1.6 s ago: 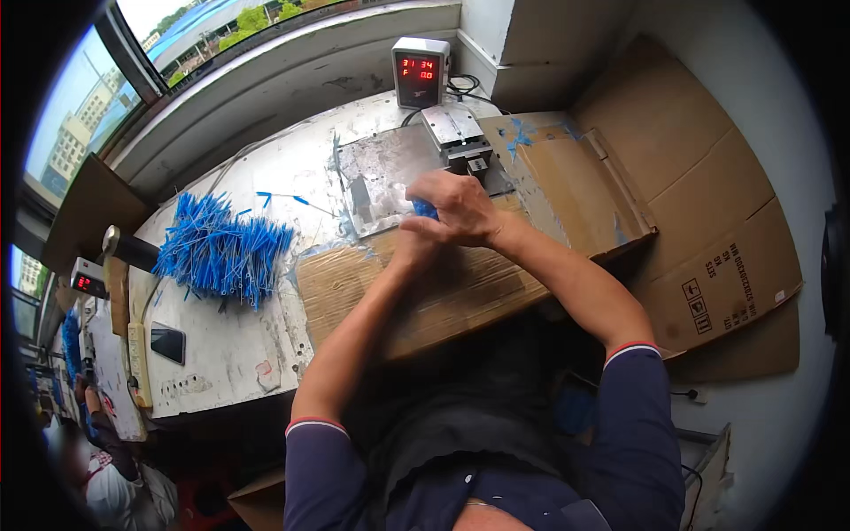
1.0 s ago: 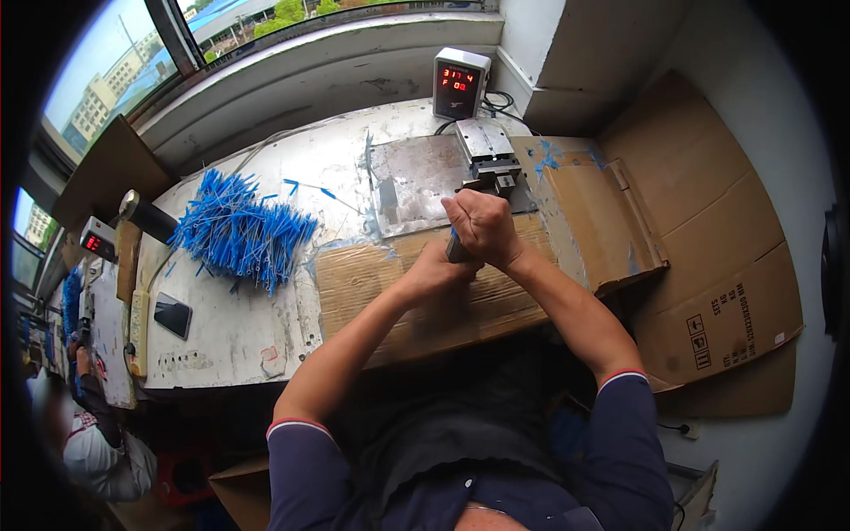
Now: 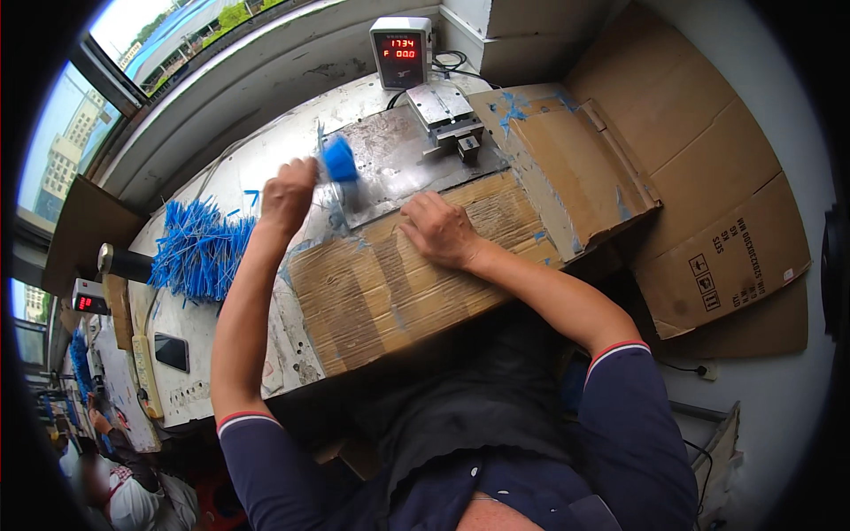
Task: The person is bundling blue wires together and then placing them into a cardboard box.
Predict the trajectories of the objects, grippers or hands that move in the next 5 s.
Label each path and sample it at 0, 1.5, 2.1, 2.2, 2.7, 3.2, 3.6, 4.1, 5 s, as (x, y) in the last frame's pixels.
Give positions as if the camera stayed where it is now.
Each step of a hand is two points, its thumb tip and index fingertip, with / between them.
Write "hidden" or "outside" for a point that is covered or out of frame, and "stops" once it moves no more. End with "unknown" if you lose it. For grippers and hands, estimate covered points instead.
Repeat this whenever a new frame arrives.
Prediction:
bundle of blue-tipped wires: (332, 162) (159, 439) (170, 416) (165, 431) (248, 340) (376, 241) (407, 208) (395, 225) (395, 225)
left hand: (285, 160)/(285, 159) (185, 432)/(180, 438) (189, 420)/(198, 426) (189, 427)/(200, 432) (268, 348)/(284, 357) (395, 268)/(406, 276) (376, 236)/(384, 237) (369, 216)/(379, 217) (372, 218)/(375, 205)
right hand: (405, 228)/(408, 214) (415, 220)/(414, 216) (414, 221)/(414, 216) (414, 221)/(414, 216) (358, 281)/(360, 272) (362, 263)/(351, 257) (390, 218)/(387, 214) (390, 235)/(372, 221) (392, 234)/(380, 219)

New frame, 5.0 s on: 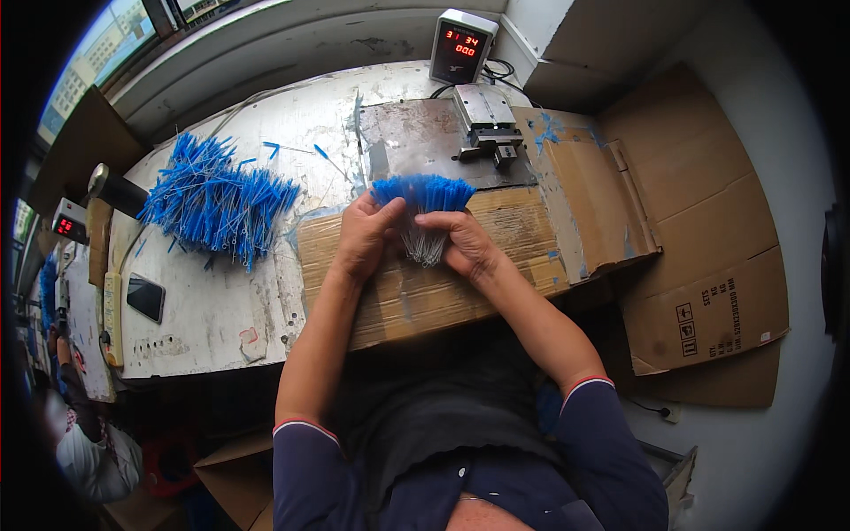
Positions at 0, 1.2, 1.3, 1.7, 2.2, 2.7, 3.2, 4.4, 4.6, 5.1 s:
left hand: (400, 200)/(403, 188) (403, 202)/(408, 191) (403, 203)/(409, 191) (405, 202)/(408, 184) (407, 204)/(407, 185) (411, 208)/(408, 181) (406, 208)/(400, 176) (413, 209)/(400, 172) (423, 215)/(403, 171) (412, 207)/(399, 173)

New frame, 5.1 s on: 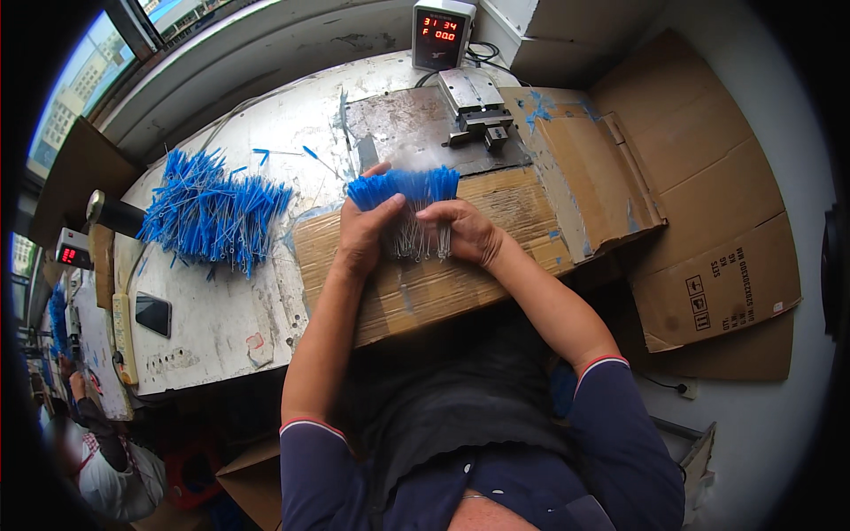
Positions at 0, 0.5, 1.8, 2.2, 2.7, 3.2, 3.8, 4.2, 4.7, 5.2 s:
bundle of blue-tipped wires: (409, 204) (406, 203) (401, 207) (400, 208) (401, 207) (400, 209) (400, 204) (407, 210) (407, 219) (388, 195)
left hand: (404, 198)/(388, 166) (428, 213)/(397, 165) (406, 198)/(391, 167) (408, 205)/(392, 165) (407, 206)/(387, 163) (411, 211)/(389, 162) (411, 205)/(392, 168) (433, 235)/(412, 165) (433, 231)/(434, 198) (407, 210)/(410, 199)
right hand: (419, 213)/(404, 208) (408, 230)/(395, 205) (418, 218)/(400, 200) (410, 219)/(392, 202) (414, 218)/(397, 214) (408, 227)/(395, 210) (406, 230)/(391, 201) (396, 239)/(390, 215) (397, 239)/(386, 221) (438, 171)/(412, 156)

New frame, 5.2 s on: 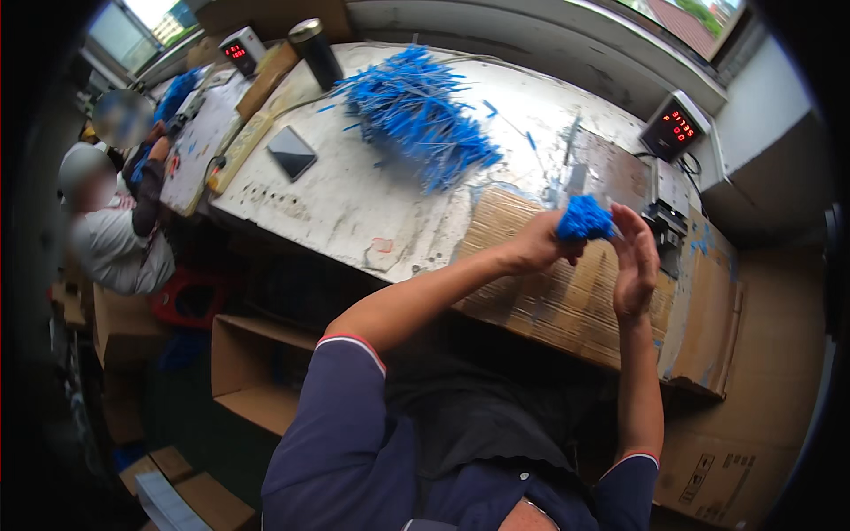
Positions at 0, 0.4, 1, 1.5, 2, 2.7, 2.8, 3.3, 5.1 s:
bundle of blue-tipped wires: (582, 223) (590, 247) (584, 261) hidden hidden (435, 222) (362, 251) (330, 383) hidden
left hand: (587, 245)/(595, 238) (594, 269)/(592, 263) (598, 290)/(602, 267) (586, 257)/(574, 214) (558, 233)/(547, 202) (411, 238)/(403, 229) (345, 267)/(340, 255) (324, 387)/(323, 379) (364, 375)/(367, 373)
right hand: (635, 236)/(618, 209) (592, 237)/(588, 209) (587, 233)/(588, 246) (598, 198)/(601, 221) (577, 177)/(589, 198) (443, 191)/(441, 188) (402, 220)/(405, 198) (392, 274)/(368, 236) (392, 273)/(366, 238)

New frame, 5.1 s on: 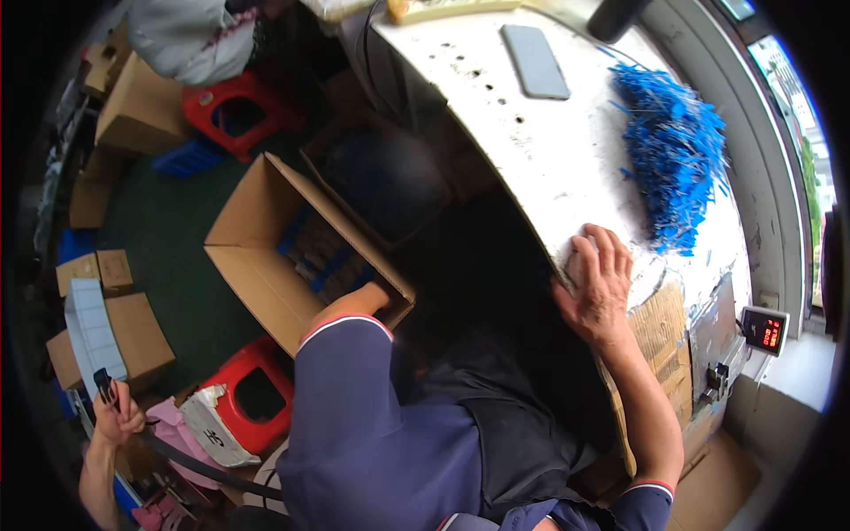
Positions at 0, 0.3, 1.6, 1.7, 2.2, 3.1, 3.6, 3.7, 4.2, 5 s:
left hand: (384, 302)/(387, 302) (364, 293)/(362, 296) (623, 353)/(628, 339) (581, 410)/(578, 410) (554, 461)/(565, 446) (579, 452)/(587, 441) (555, 450)/(562, 437) (553, 443)/(560, 437) (581, 381)/(575, 375) (556, 421)/(559, 416)
right hand: (564, 283)/(578, 238) (582, 306)/(599, 262) (637, 461)/(646, 446) (577, 478)/(579, 463) (581, 485)/(590, 476) (567, 459)/(567, 457) (581, 460)/(577, 467) (585, 458)/(580, 467) (585, 449)/(579, 453) (570, 435)/(562, 426)

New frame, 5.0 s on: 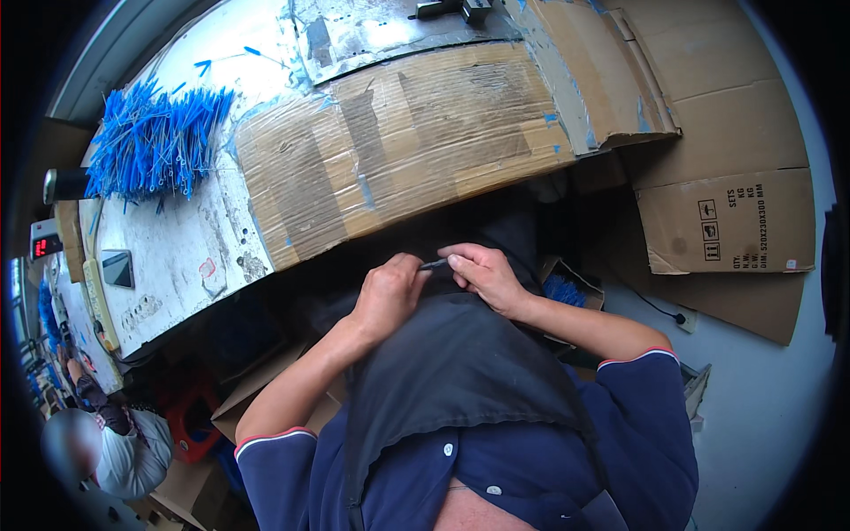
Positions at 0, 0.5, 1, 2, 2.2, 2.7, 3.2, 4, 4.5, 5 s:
left hand: (422, 274)/(416, 268) (433, 286)/(429, 278) (398, 320)/(397, 301) (421, 300)/(418, 282) (421, 298)/(419, 285) (416, 298)/(411, 279) (408, 291)/(413, 285) (407, 287)/(415, 286) (414, 294)/(412, 280) (412, 292)/(412, 280)
right hand: (451, 257)/(439, 261) (433, 283)/(431, 286) (436, 279)/(431, 279) (432, 289)/(421, 282) (432, 294)/(423, 280) (433, 286)/(428, 277) (433, 293)/(433, 285) (435, 291)/(438, 287) (433, 284)/(438, 283) (438, 282)/(434, 270)

